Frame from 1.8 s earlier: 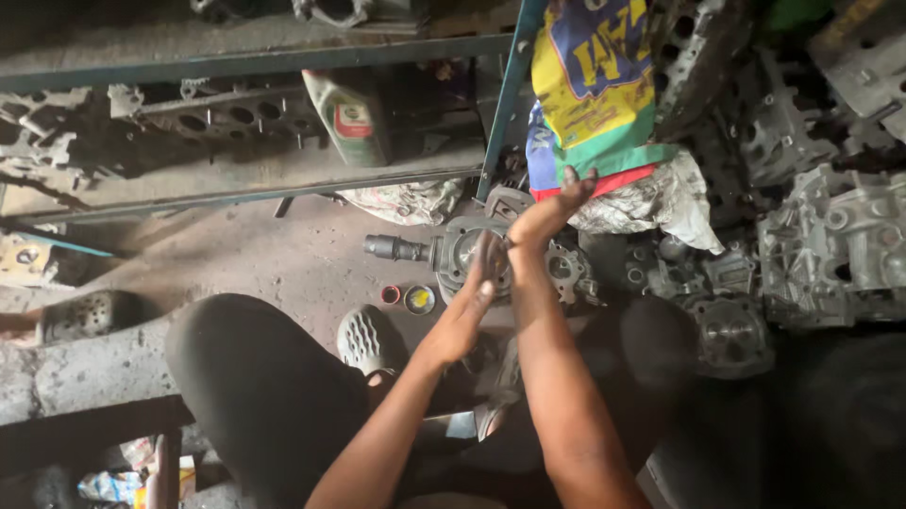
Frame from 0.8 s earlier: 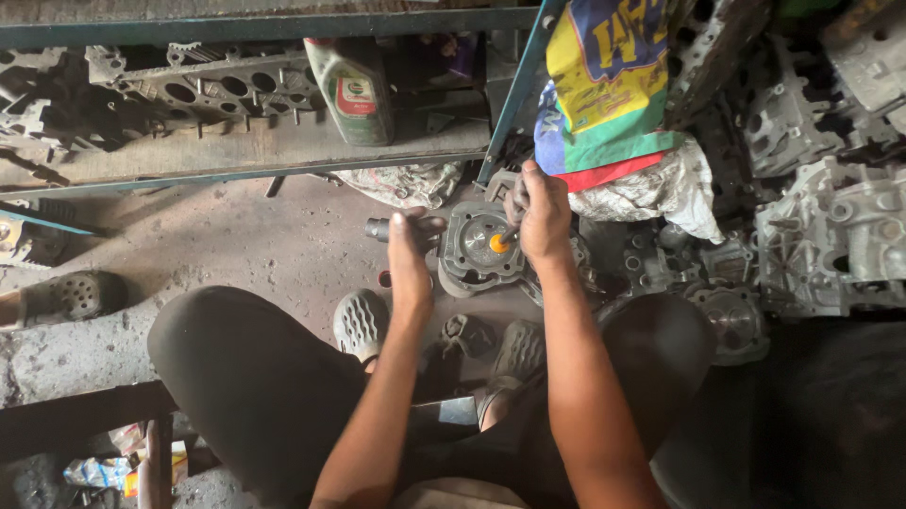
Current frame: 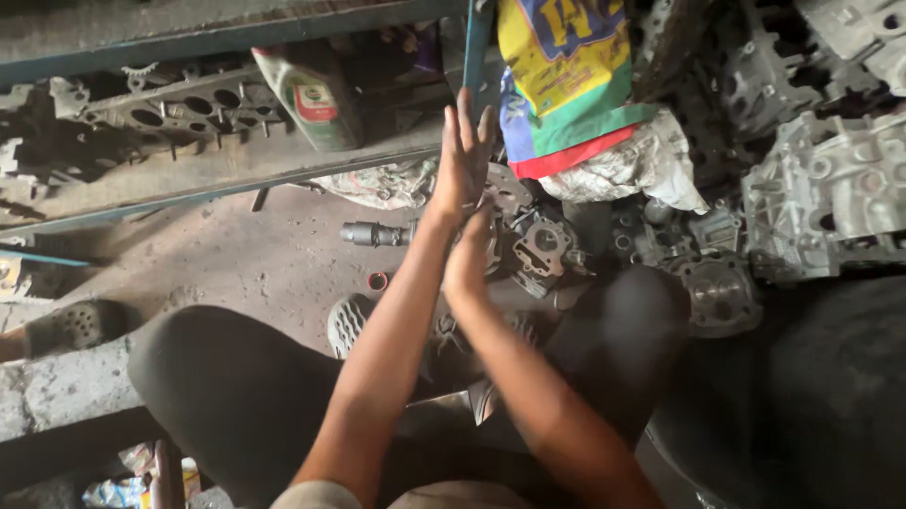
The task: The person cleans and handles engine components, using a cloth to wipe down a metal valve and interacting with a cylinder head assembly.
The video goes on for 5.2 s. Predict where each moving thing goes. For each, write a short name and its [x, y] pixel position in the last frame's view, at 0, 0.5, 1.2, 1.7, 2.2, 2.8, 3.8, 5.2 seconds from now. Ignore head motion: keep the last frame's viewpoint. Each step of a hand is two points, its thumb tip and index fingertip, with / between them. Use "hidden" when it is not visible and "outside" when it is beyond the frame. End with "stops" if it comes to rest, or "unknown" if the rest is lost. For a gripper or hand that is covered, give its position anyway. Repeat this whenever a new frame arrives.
valve lapping stick with orange suction cup: [482, 212] [468, 227] [523, 236] [495, 226] [510, 233] [512, 227] [502, 230] [515, 219]
left hand: [449, 125]/[473, 96] [460, 117]/[481, 95] [530, 291]/[513, 235] [415, 234]/[412, 228] [468, 276]/[447, 237] [458, 279]/[451, 254] [461, 256]/[448, 239] [500, 276]/[500, 228]
right hand: [501, 191]/[491, 181] [494, 211]/[491, 197] [593, 159]/[594, 146] [503, 215]/[498, 199] [507, 212]/[511, 202] [499, 213]/[499, 205] [548, 168]/[523, 205] [592, 151]/[601, 131]

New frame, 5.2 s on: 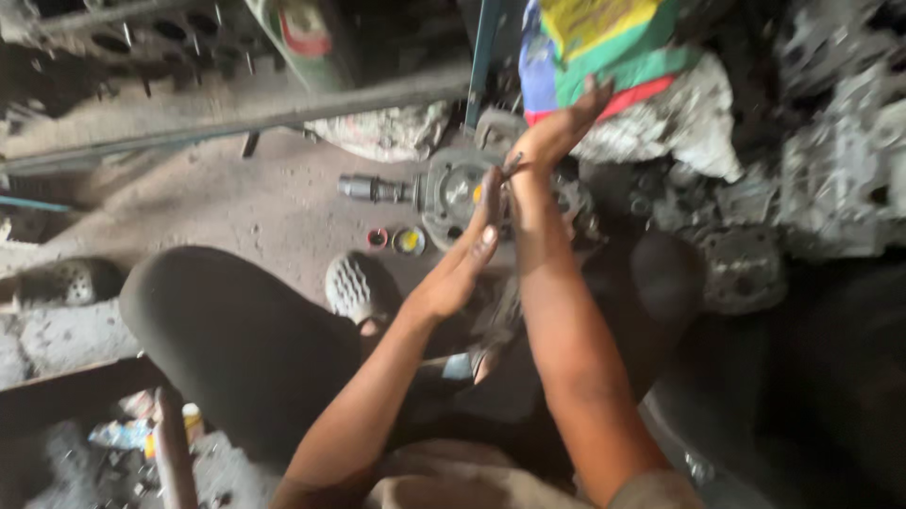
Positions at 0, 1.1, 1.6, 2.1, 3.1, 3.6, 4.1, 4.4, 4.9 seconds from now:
valve lapping stick with orange suction cup: [504, 174] hidden hidden [462, 182] [511, 197] [498, 181] [507, 190] [495, 185] [492, 178]
left hand: [488, 239]/[488, 185] [469, 102]/[486, 56] [444, 84]/[475, 50] [457, 82]/[488, 55] [472, 271]/[430, 225] stops
right hand: [590, 93]/[599, 70] [518, 119]/[495, 114] [496, 140]/[495, 124] [495, 156]/[494, 141] [501, 174]/[496, 175] [505, 175]/[499, 168] [501, 178]/[504, 165] [522, 176]/[511, 161] [505, 154]/[495, 158]

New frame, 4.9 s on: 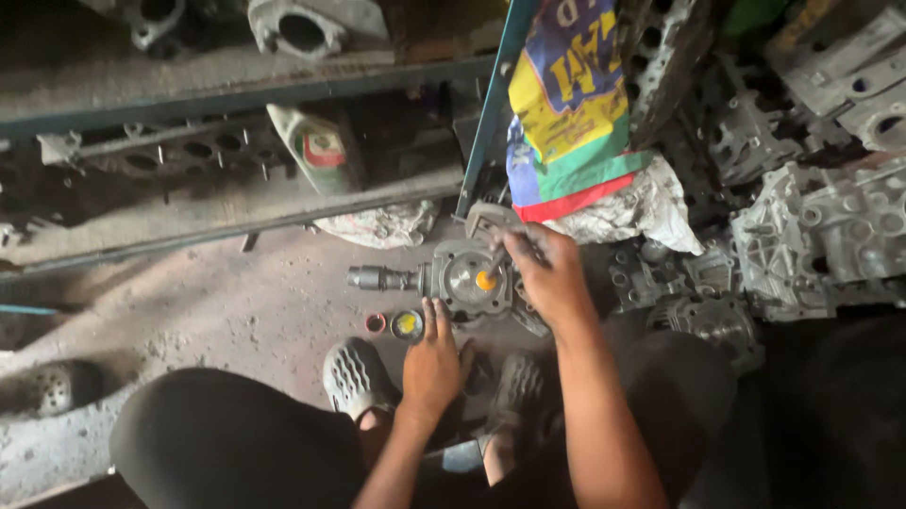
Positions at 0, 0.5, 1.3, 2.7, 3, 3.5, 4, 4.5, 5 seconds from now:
left hand: [473, 340]/[434, 296] [474, 345]/[434, 298] [480, 343]/[437, 297] [472, 342]/[435, 297] [477, 347]/[439, 300] [474, 345]/[435, 299] [476, 346]/[436, 300] [480, 279]/[462, 240] [517, 248]/[503, 195]
right hand: [511, 239]/[501, 241] [516, 239]/[522, 225] [493, 255]/[498, 246] [510, 255]/[506, 242] [513, 247]/[505, 248] [504, 253]/[496, 252] [485, 252]/[504, 239] [574, 170]/[521, 185] [558, 192]/[559, 174]

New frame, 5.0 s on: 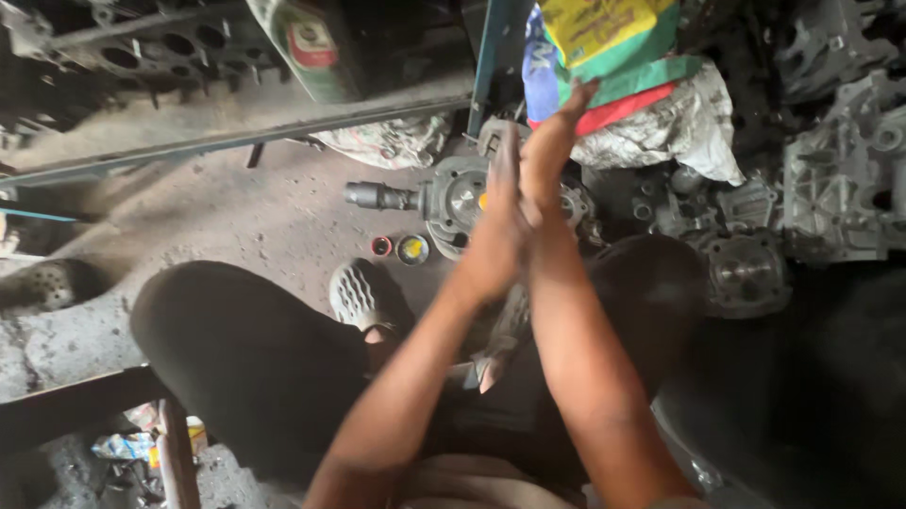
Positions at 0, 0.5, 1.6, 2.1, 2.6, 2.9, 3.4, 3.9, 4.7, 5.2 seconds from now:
valve lapping stick with orange suction cup: [512, 194] hidden [498, 192] [491, 158] [491, 173] [458, 187] [514, 191] [519, 191] [497, 191] [502, 190]
left hand: [516, 172]/[507, 109] [484, 120]/[499, 76] [366, 196]/[399, 180] [484, 126]/[508, 87] [487, 182]/[488, 129] [444, 107]/[489, 81] [366, 200]/[390, 182] [433, 237]/[431, 242] [428, 281]/[413, 253] [426, 275]/[415, 253]
right hand: [578, 110]/[583, 90] [540, 126]/[537, 106] [526, 117]/[526, 164] [537, 131]/[529, 121] [543, 125]/[546, 114] [497, 165]/[490, 154] [506, 155]/[501, 134] [505, 168]/[498, 163] [475, 180]/[493, 171] [477, 183]/[492, 170]

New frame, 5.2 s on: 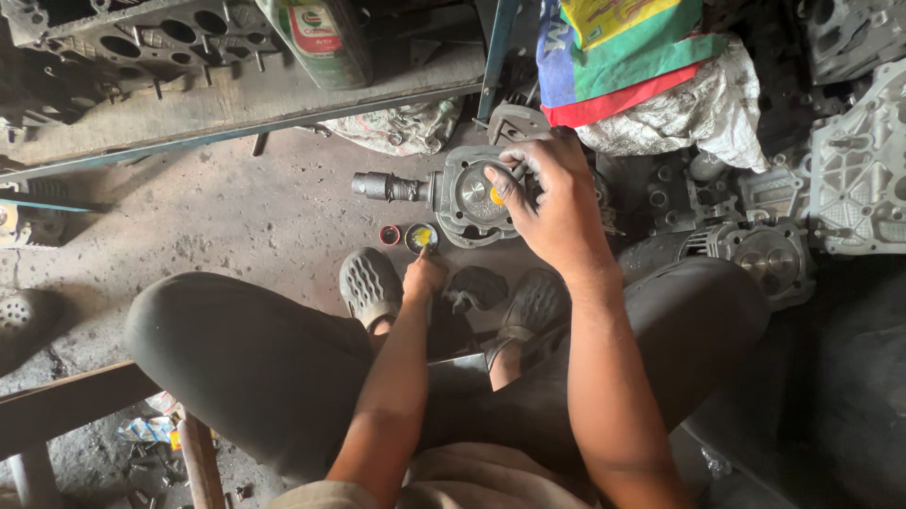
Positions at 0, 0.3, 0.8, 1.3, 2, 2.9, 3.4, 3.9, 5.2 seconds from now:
left hand: [439, 264]/[427, 242] [440, 263]/[425, 242] [440, 262]/[425, 245] [438, 258]/[427, 248] [460, 244]/[485, 195] [484, 227]/[485, 185] [474, 225]/[485, 188] [474, 227]/[484, 182] [443, 226]/[458, 171]
right hand: [490, 172]/[507, 158] [492, 173]/[507, 158] [493, 170]/[509, 157] [498, 169]/[510, 143] [514, 177]/[527, 140] [499, 172]/[528, 161] [550, 141]/[569, 136] [506, 159]/[524, 147] [510, 167]/[522, 160]

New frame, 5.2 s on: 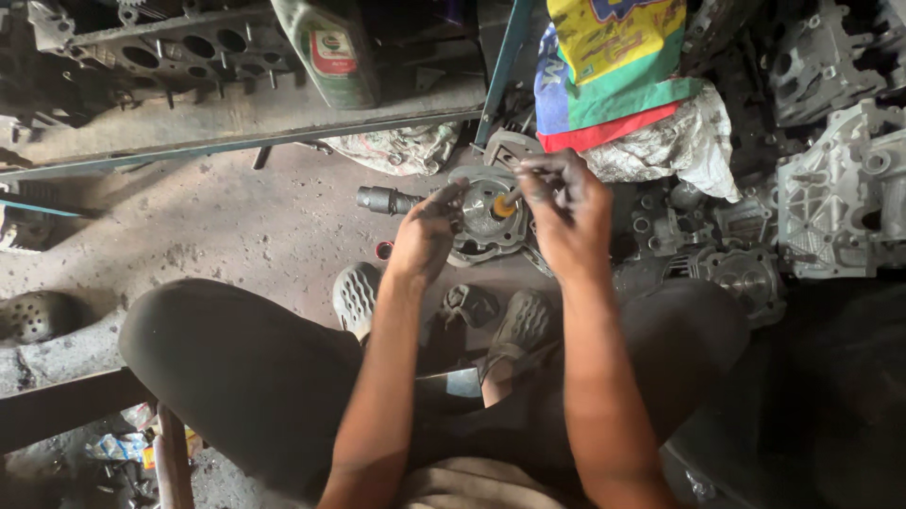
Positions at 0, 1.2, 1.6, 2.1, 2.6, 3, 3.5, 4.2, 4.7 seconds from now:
valve lapping stick with orange suction cup: [521, 191] [526, 187] [517, 195] [519, 195] [517, 165] [511, 166] [506, 171] [510, 175] [493, 175]
left hand: [447, 233]/[463, 183] [466, 295]/[460, 296] [460, 278]/[460, 290] [470, 281]/[460, 283] [508, 89]/[539, 60] [508, 97]/[538, 71] [518, 101]/[534, 71] [513, 166]/[515, 106] [513, 126]/[514, 81]
right hand: [518, 177]/[529, 171] [501, 177]/[532, 163] [573, 131]/[554, 173] [543, 133]/[536, 175] [539, 139]/[511, 139] [542, 152]/[535, 134] [533, 154]/[528, 142] [563, 124]/[578, 112] [545, 139]/[544, 127]

